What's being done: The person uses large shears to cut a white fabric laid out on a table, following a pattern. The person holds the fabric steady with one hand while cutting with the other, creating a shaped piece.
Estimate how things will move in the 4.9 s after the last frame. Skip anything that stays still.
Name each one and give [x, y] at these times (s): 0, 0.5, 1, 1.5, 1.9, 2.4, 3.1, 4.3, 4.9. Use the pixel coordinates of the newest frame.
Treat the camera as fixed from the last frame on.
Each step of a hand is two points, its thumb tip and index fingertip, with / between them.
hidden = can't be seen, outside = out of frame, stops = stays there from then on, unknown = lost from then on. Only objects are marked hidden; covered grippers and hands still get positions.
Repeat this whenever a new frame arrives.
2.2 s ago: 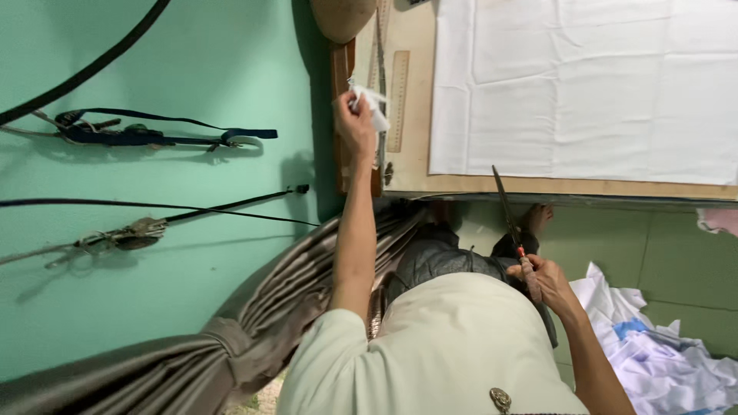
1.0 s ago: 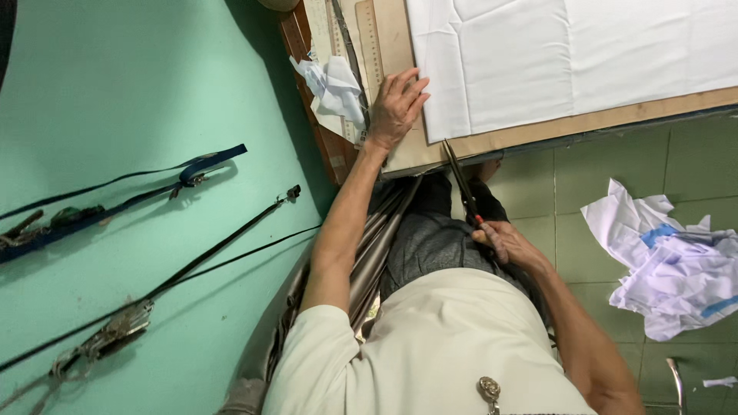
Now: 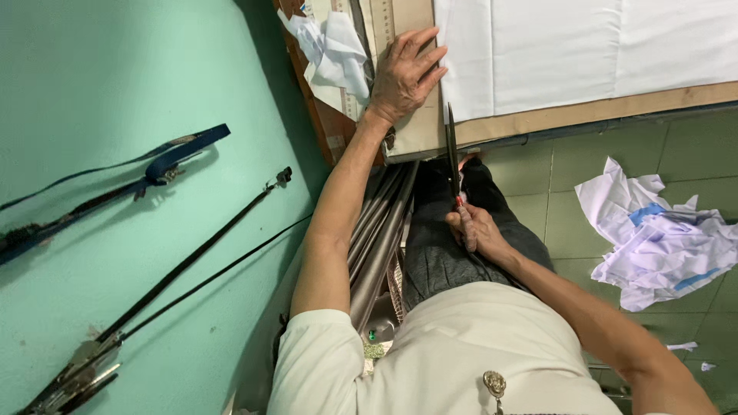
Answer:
large shears with red wrapped handles: [455, 176] [451, 174] [453, 177] [449, 179] [449, 179] [447, 177] [446, 165] [446, 144] [445, 136]
left hand: [446, 67]/[443, 48] [449, 68]/[447, 50] [448, 68]/[447, 50] [445, 67]/[445, 50] [443, 68]/[442, 49] [441, 64]/[443, 48] [436, 59]/[442, 41] stops
right hand: [451, 211]/[455, 219] [445, 208]/[450, 214] [450, 209]/[448, 217] [452, 206]/[439, 215] [451, 205]/[439, 215] [449, 203]/[438, 213] [448, 191]/[437, 203] [447, 174]/[437, 181] [441, 162]/[443, 175]

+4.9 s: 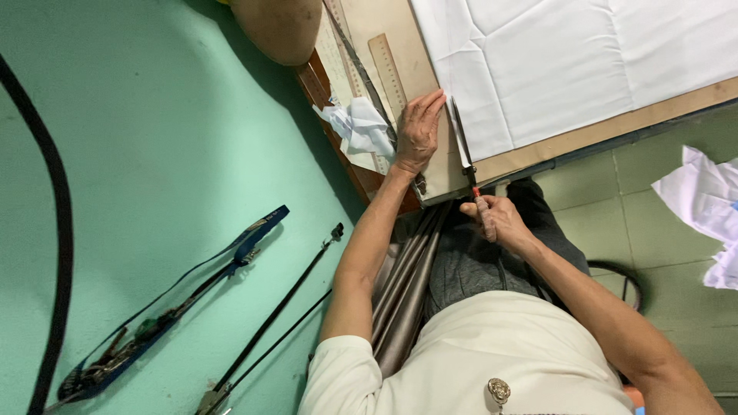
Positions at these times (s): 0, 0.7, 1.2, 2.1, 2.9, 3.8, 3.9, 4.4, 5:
large shears with red wrapped handles: [470, 172] [464, 166] [458, 159] [456, 147] [455, 138] [453, 121] [454, 120] [448, 112] [451, 103]
large white fabric sheet: [565, 63] [565, 63] [565, 63] [574, 35] [577, 33] [578, 26] [579, 25] [586, 20] [585, 15]
left hand: [439, 111]/[447, 96] [431, 48]/[432, 34] [432, 45]/[428, 29] [431, 44]/[429, 28] [430, 43]/[428, 29] [429, 43]/[429, 31] stops
right hand: [472, 196]/[476, 208] [466, 194]/[460, 199] [460, 183]/[458, 185] [444, 173]/[450, 189] [442, 163]/[452, 177] [440, 146]/[447, 161] [439, 147]/[449, 162] [433, 141]/[434, 154] [441, 131]/[443, 147]

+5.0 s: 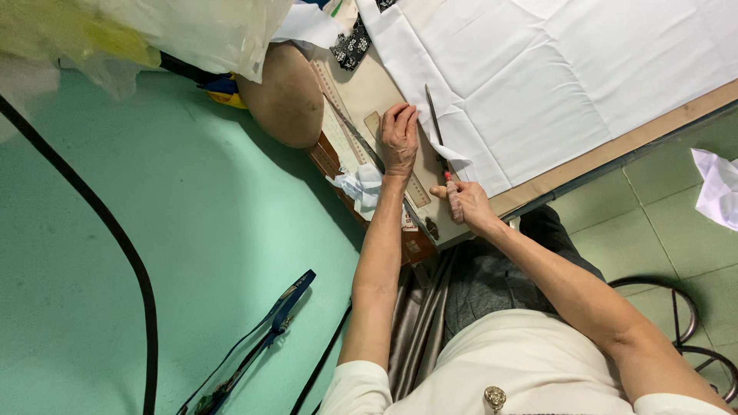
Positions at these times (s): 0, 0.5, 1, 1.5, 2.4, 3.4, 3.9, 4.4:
large shears with red wrapped handles: [443, 158] [442, 148] [440, 142] [439, 137] [437, 127] outside outside outside
large white fabric sheet: [540, 75] [546, 70] [545, 70] [547, 69] [549, 63] outside stops
left hand: [416, 112]/[414, 106] [415, 111]/[413, 108] [414, 111]/[413, 108] [414, 111]/[413, 109] [412, 109]/[412, 107] [522, 148]/[521, 137] outside outside
right hand: [439, 182]/[443, 196] [433, 176]/[438, 190] [434, 173]/[434, 186] [437, 169]/[435, 181] [442, 161]/[436, 171] outside outside outside

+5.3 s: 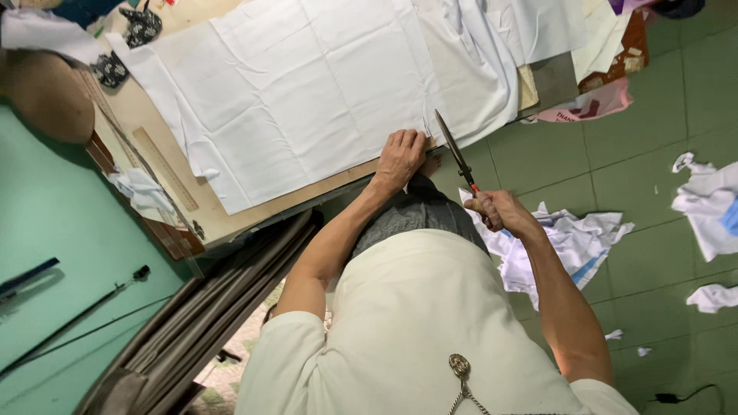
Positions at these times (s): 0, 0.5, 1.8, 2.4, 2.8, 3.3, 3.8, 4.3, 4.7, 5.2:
large shears with red wrapped handles: [466, 172] [481, 147] [459, 166] [445, 178] [436, 175] [430, 175] [430, 179] [429, 179] [425, 176] [418, 174]
large white fabric sheet: [288, 92] [280, 95] [289, 87] [298, 90] [298, 92] [297, 90] [304, 89] [304, 88] [305, 86] [308, 79]
left hand: [421, 144]/[421, 134] [424, 139]/[421, 136] [404, 137]/[399, 138] [405, 139]/[397, 140] [403, 138]/[397, 141] stops
right hand: [463, 198]/[478, 210] [497, 161]/[499, 175] [470, 188]/[475, 199] [447, 207]/[461, 216] [440, 195]/[439, 209] [429, 196]/[428, 208] [430, 202]/[425, 213] [430, 204]/[427, 216] [424, 197]/[419, 211] [419, 194]/[411, 206]

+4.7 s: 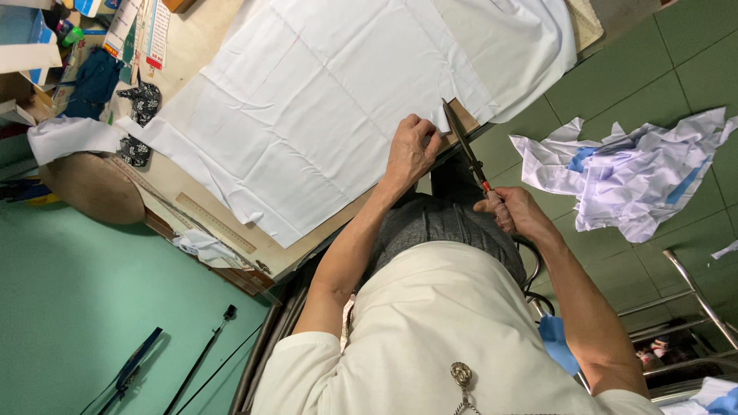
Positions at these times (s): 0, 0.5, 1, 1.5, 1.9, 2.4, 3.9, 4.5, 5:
large shears with red wrapped handles: [476, 167] [467, 167] [466, 166] [463, 163] [457, 161] [451, 162] [427, 155] [424, 149] [419, 141]
large white fabric sheet: [317, 113] [318, 103] [320, 99] [318, 97] [324, 91] [325, 85] [324, 95] [318, 90] [315, 88]
left hand: [439, 134]/[432, 136] [435, 134]/[428, 135] [434, 134]/[427, 134] [433, 135]/[426, 133] [428, 130]/[422, 132] [411, 118]/[404, 119] [423, 71]/[440, 54] stops
right hand: [482, 192]/[479, 208] [475, 190]/[469, 205] [474, 195]/[468, 209] [471, 189]/[465, 205] [458, 187]/[452, 200] [454, 184]/[445, 198] [424, 179]/[416, 185] [416, 171]/[409, 182] [407, 164]/[400, 175]

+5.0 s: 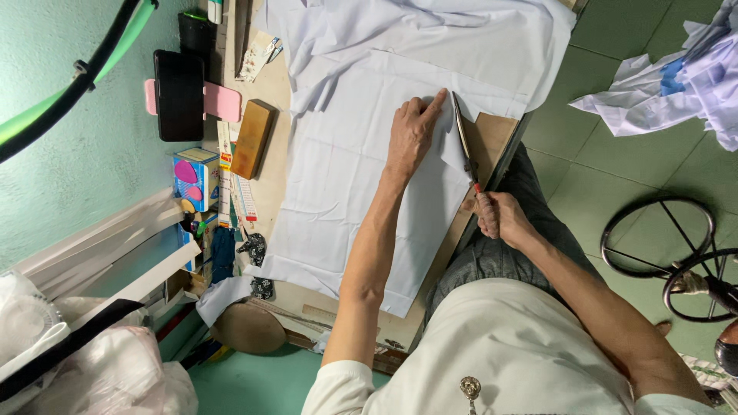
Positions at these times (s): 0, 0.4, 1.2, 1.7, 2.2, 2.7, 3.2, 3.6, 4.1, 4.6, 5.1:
large shears with red wrapped handles: [469, 166] [466, 164] [457, 160] [454, 158] [451, 153] [451, 148] [502, 134] [532, 70] [536, 59] stops
large white fabric sheet: [361, 175] [363, 174] [361, 175] [361, 175] [361, 175] [363, 174] [352, 193] [356, 199] [363, 191] [364, 200] [364, 200]
left hand: [437, 111]/[445, 90] [437, 110]/[445, 88] [436, 109]/[445, 89] [437, 110]/[446, 90] [436, 110]/[446, 91] [436, 111]/[446, 90] [438, 109]/[448, 87] [443, 115]/[440, 97] [451, 98]/[442, 94] [430, 79]/[405, 75] [433, 77]/[402, 76]
right hand: [470, 191]/[470, 204] [458, 192]/[463, 198] [447, 186]/[451, 196] [442, 185]/[446, 198] [440, 184]/[443, 195] [435, 180]/[439, 194] [518, 159]/[528, 177] [563, 90]/[596, 80] [575, 79]/[601, 68] [565, 57]/[571, 84] [567, 73]/[571, 81]

